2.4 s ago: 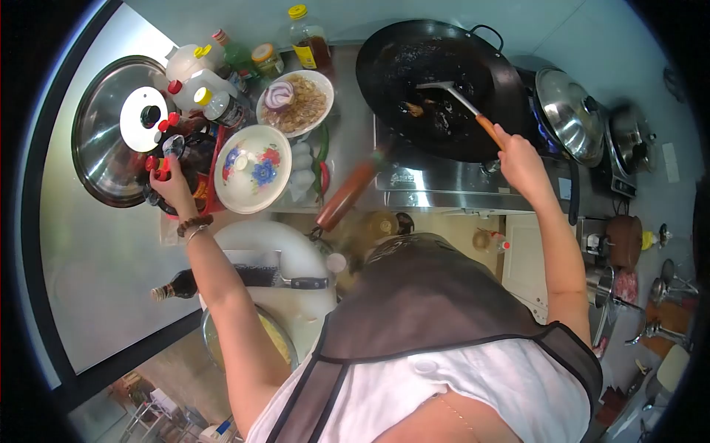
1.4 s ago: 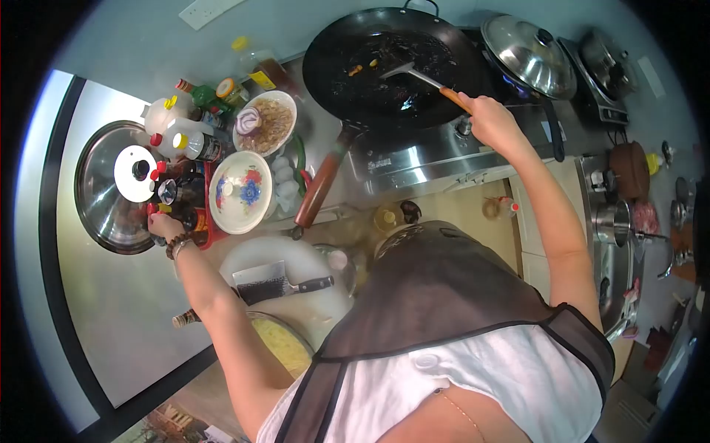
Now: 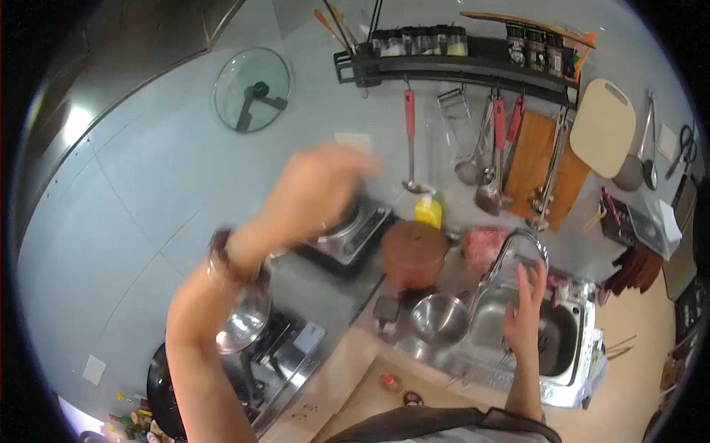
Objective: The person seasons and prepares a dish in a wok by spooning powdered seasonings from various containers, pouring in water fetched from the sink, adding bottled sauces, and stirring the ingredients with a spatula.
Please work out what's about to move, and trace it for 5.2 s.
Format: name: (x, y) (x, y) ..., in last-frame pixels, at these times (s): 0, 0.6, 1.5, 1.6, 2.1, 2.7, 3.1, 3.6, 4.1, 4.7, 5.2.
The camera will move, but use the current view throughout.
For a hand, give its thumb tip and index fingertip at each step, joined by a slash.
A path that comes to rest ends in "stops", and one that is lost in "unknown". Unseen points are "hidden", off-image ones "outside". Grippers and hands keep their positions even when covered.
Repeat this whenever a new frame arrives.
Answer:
black-lidded jar of white seasoning: (388, 43) (422, 39) (401, 29) (400, 29) (248, 300) (150, 410) (147, 416) (145, 420) (147, 419) (148, 420) (145, 412)
small metal seasoning spoon: hidden hidden hidden hidden (274, 290) (161, 410) (152, 410) (144, 400) (151, 414) (145, 413) (142, 408)
left hand: (345, 186)/(363, 170) (422, 43)/(410, 48) (388, 23)/(387, 30) (375, 14)/(382, 27) (233, 322)/(241, 316) (152, 420)/(161, 427) (150, 424)/(159, 430) (147, 428)/(153, 434) (148, 428)/(154, 433) (147, 428)/(154, 435) (141, 423)/(150, 425)
right hand: (514, 305)/(517, 280) (540, 331)/(543, 318) (531, 309)/(532, 298) (525, 302)/(526, 291) (317, 315)/(307, 271) (169, 407)/(165, 405) (160, 408)/(156, 407) (151, 395)/(147, 395) (155, 407)/(151, 408) (153, 409)/(148, 407) (146, 402)/(140, 396)

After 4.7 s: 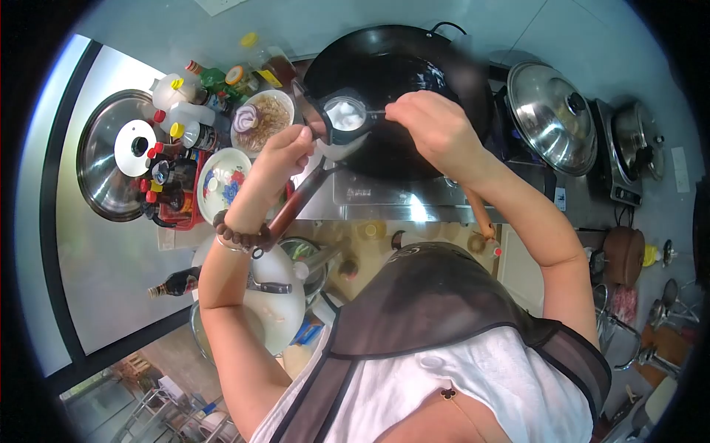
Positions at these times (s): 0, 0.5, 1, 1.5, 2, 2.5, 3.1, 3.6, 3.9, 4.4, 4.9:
black-lidded jar of white seasoning: (343, 122) (370, 112) (698, 220) hidden hidden hidden hidden hidden hidden hidden hidden
black-lidded jar of off-white seasoning: hidden hidden hidden hidden hidden hidden (660, 248) (465, 177) (420, 165) (399, 153) (352, 138)
small metal seasoning spoon: (367, 112) (397, 112) hidden hidden hidden hidden hidden hidden hidden hidden hidden
small metal seasoning spoon: hidden hidden hidden hidden hidden hidden (663, 256) (495, 174) (433, 149) (414, 142) (416, 89)
left hand: (308, 127)/(313, 146) (326, 121)/(338, 133) unknown
right hand: (405, 123)/(399, 113) (426, 113)/(423, 92) (643, 311)/(651, 304) (612, 381)/(611, 378) (608, 375)/(606, 374) (621, 362)/(620, 360) (663, 264)/(672, 255) (508, 170)/(518, 168) (449, 133)/(458, 136) (420, 134)/(422, 137) (434, 76)/(440, 78)

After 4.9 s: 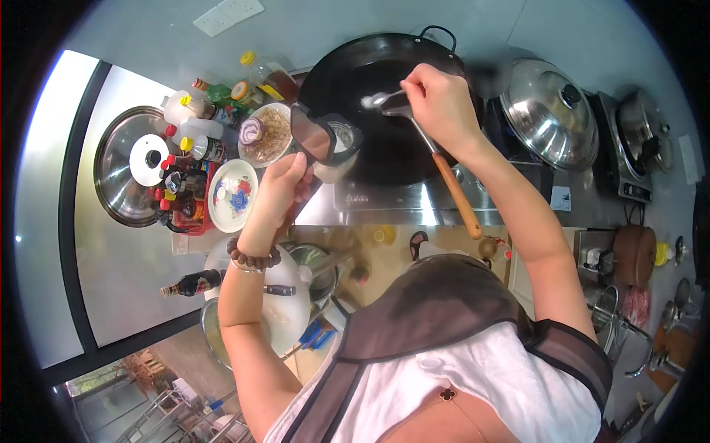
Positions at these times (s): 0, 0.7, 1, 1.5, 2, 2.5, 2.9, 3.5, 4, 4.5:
metal spatula with wooden handle: (436, 155) (436, 155) (436, 155) (436, 155) (436, 155) (436, 155) (436, 155) (424, 153) (476, 131) (421, 112)
black-lidded jar of off-white seasoning: (335, 147) (334, 136) (345, 130) (684, 180) hidden hidden hidden hidden hidden hidden
small metal seasoning spoon: (388, 96) (362, 114) (376, 96) hidden hidden hidden hidden hidden hidden hidden
left hand: (302, 151)/(314, 170) (301, 139)/(317, 148) (310, 134)/(319, 152) (694, 175)/(666, 163) unknown
right hand: (404, 82)/(411, 83) (377, 95)/(381, 100) (400, 79)/(405, 80) (656, 339)/(656, 335) (602, 416)/(601, 414) (613, 405)/(611, 404) (655, 332)/(657, 323) (456, 193)/(441, 166) (502, 109)/(506, 101) (460, 124)/(452, 112)

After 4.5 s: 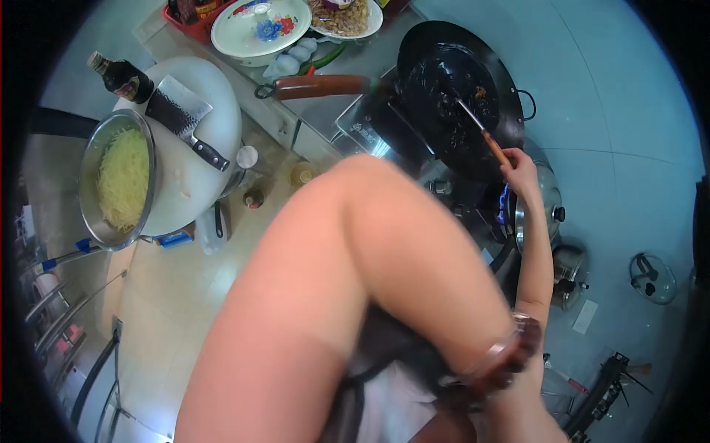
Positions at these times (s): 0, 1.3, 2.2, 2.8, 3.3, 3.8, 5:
metal spatula with wooden handle: (484, 132) (536, 127) (517, 125) (505, 148) (495, 154) (512, 165) (560, 269)
left hand: outside (329, 164)/(337, 141) (300, 110)/(302, 85) (313, 108)/(313, 65) (306, 102)/(302, 71) (317, 97)/(317, 69) (303, 79)/(302, 49)
right hand: (504, 166)/(504, 154) (577, 163)/(570, 143) (535, 169)/(538, 159) (502, 200)/(515, 188) (504, 198)/(510, 188) (526, 214)/(531, 203) (622, 323)/(632, 306)

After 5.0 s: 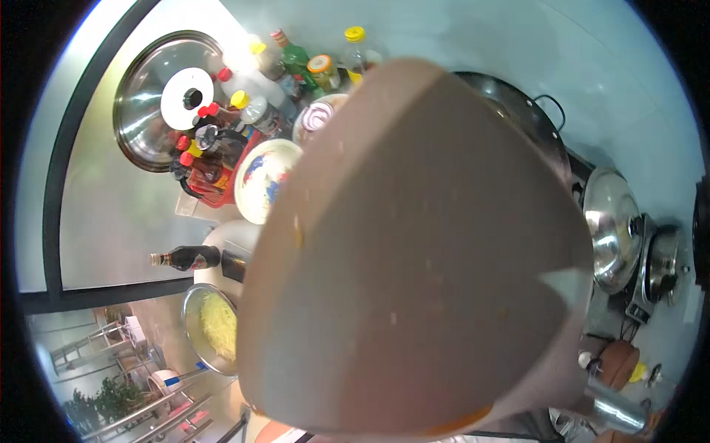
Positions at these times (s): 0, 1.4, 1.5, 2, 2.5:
metal spatula with wooden handle: (577, 393) (534, 245) (530, 236) (539, 230) (616, 334)
left hand: (312, 255)/(296, 230) (343, 272)/(338, 249) (343, 271)/(338, 248) (350, 277)/(336, 245) (373, 334)/(372, 330)

